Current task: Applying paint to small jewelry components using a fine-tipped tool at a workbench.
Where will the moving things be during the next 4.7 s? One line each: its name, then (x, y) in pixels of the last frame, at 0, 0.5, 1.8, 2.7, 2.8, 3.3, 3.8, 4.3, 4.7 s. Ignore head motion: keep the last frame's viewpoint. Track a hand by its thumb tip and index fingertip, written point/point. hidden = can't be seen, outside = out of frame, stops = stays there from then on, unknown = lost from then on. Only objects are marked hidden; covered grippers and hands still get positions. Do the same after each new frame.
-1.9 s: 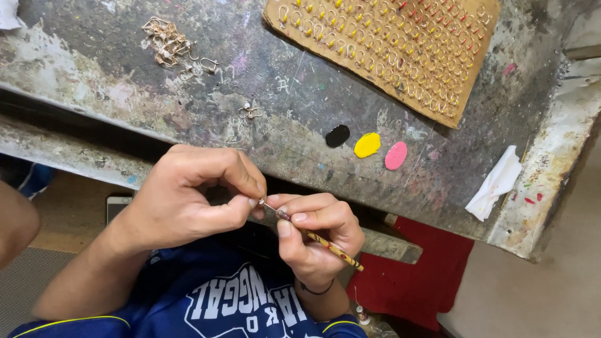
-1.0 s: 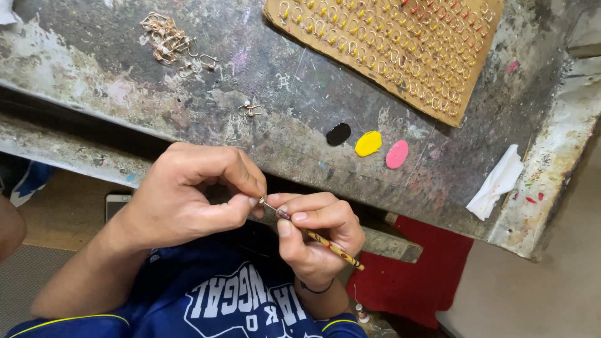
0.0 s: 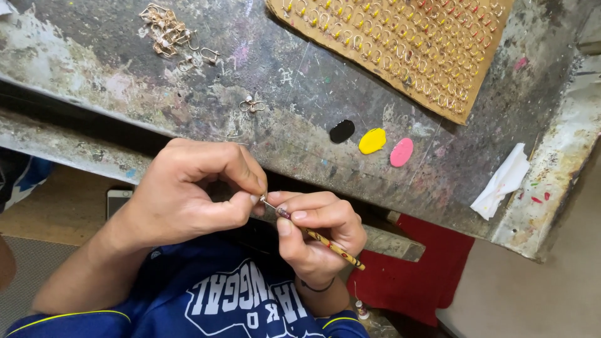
fine-tipped paint tool with yellow patterned handle: (316, 236) (315, 236) (500, 229) (456, 212) (460, 204) (440, 187) (445, 189) (335, 237) (328, 232)
small metal earring hook: (263, 198) (262, 198) (281, 183) (282, 180) (282, 181) (282, 185) (282, 186) (282, 183) (280, 188)
left hand: (253, 192)/(247, 202) (252, 192)/(246, 202) (276, 185)/(273, 183) (277, 179)/(270, 184) (275, 182)/(269, 185) (279, 187)/(269, 188) (279, 188)/(267, 192) (277, 187)/(269, 186) (269, 189)/(263, 191)
right hand: (282, 218)/(299, 219) (280, 219)/(298, 220) (502, 199)/(510, 206) (437, 187)/(440, 190) (438, 176)/(440, 182) (417, 165)/(418, 167) (426, 168)/(430, 171) (308, 215)/(326, 223) (301, 212)/(318, 219)

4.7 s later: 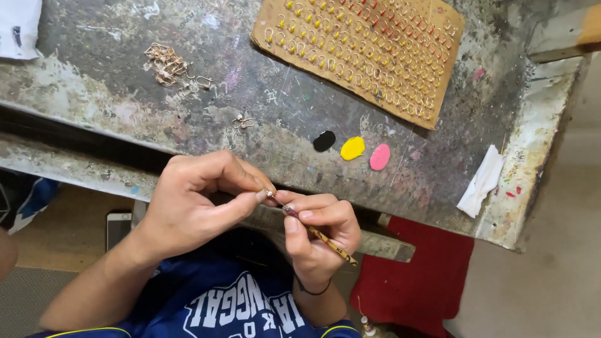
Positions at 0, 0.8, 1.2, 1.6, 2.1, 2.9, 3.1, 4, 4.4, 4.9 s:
fine-tipped paint tool with yellow patterned handle: (316, 232) (317, 230) (317, 229) (317, 229) (385, 233) (408, 183) (407, 182) (320, 225) (317, 223) (338, 227)
right hand: (290, 215)/(306, 221) (289, 214)/(305, 219) (290, 213)/(305, 218) (290, 212)/(304, 217) (354, 207)/(365, 212) (384, 160)/(387, 162) (384, 161)/(387, 163) (291, 211)/(307, 214) (287, 210)/(303, 214) (305, 218)/(323, 212)

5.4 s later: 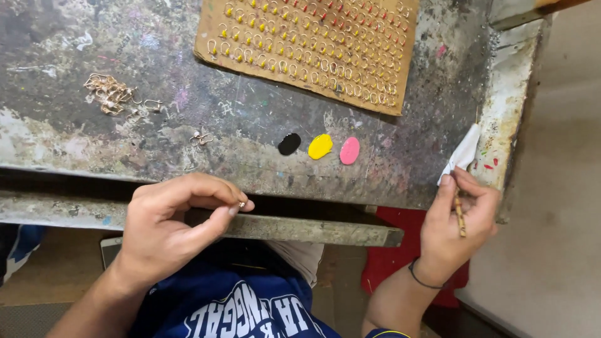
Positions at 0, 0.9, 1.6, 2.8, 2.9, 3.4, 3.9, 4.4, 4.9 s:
fine-tipped paint tool with yellow patterned handle: (458, 205) (399, 184) (393, 181) (299, 230) stops
right hand: (453, 177)/(460, 183) (382, 172)/(385, 172) (376, 168)/(381, 171) (270, 221)/(288, 222) stops

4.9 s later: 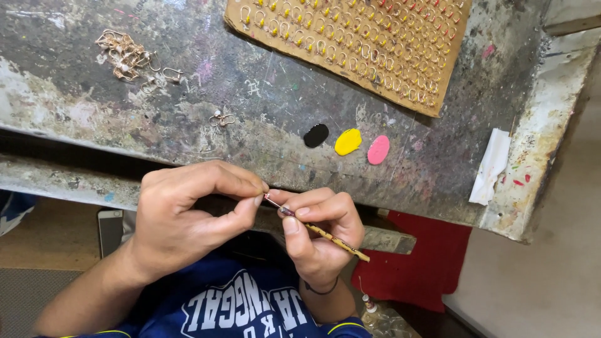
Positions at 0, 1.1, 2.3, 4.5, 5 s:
fine-tipped paint tool with yellow patterned handle: (317, 229) (317, 228) (316, 230) (481, 243) (496, 256)
right hand: (288, 216)/(304, 219) (289, 213)/(304, 215) (288, 216)/(303, 218) (473, 221)/(475, 224) (496, 234)/(492, 234)

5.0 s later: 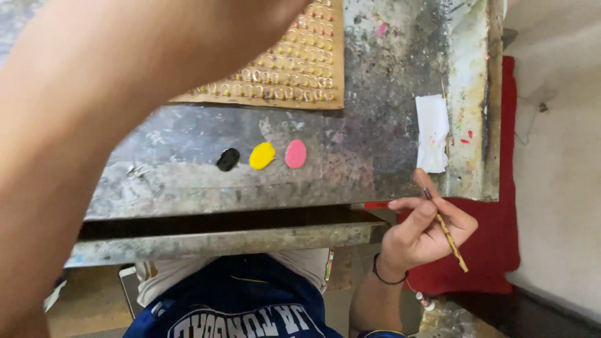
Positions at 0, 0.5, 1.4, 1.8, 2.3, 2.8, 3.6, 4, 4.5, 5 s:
fine-tipped paint tool with yellow patterned handle: (442, 225) (393, 229) (359, 214) (343, 212) (282, 185) (281, 182) (276, 266) (238, 264) (232, 260) (233, 260)
small metal earring hook: (133, 171) (133, 171) (147, 175) (163, 193) (181, 214) (199, 234) (187, 240) stops
right hand: (433, 203)/(437, 204) (371, 211)/(384, 208) (335, 198)/(345, 196) (317, 197)/(327, 194) (263, 172)/(262, 177) (262, 169)/(260, 174) (262, 255)/(265, 247) (210, 255)/(223, 257) (202, 256)/(217, 254) (202, 255)/(215, 254)

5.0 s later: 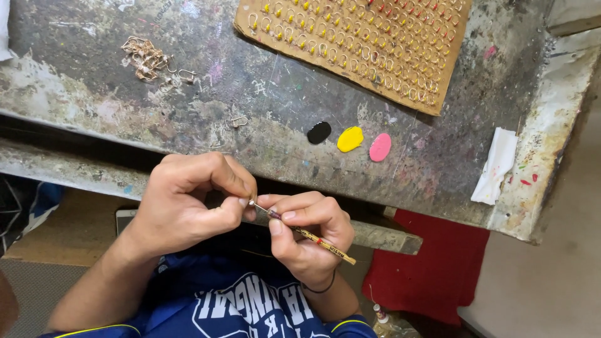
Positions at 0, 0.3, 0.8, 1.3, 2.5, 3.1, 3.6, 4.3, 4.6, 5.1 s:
fine-tipped paint tool with yellow patterned handle: (305, 233) (305, 234) (305, 235) (305, 236) (304, 236) (303, 237) (303, 236) (487, 215) (505, 237) (409, 178)
small metal earring hook: (251, 202) (251, 202) (252, 204) (252, 205) (252, 205) (251, 205) (250, 204) (264, 190) stops
left hand: (239, 199)/(238, 203) (240, 198)/(239, 203) (241, 200)/(239, 203) (242, 202)/(239, 205) (241, 201)/(238, 205) (241, 202)/(238, 206) (240, 202)/(237, 206) (257, 191)/(258, 187) (261, 190)/(254, 195) (259, 191)/(251, 198)
right hand: (273, 220)/(289, 222) (273, 221)/(289, 222) (274, 222)/(289, 224) (275, 223)/(291, 224) (271, 223)/(286, 225) (270, 224)/(286, 224) (274, 224)/(289, 225) (484, 195)/(491, 198) (486, 202)/(493, 204) (387, 158)/(390, 161)

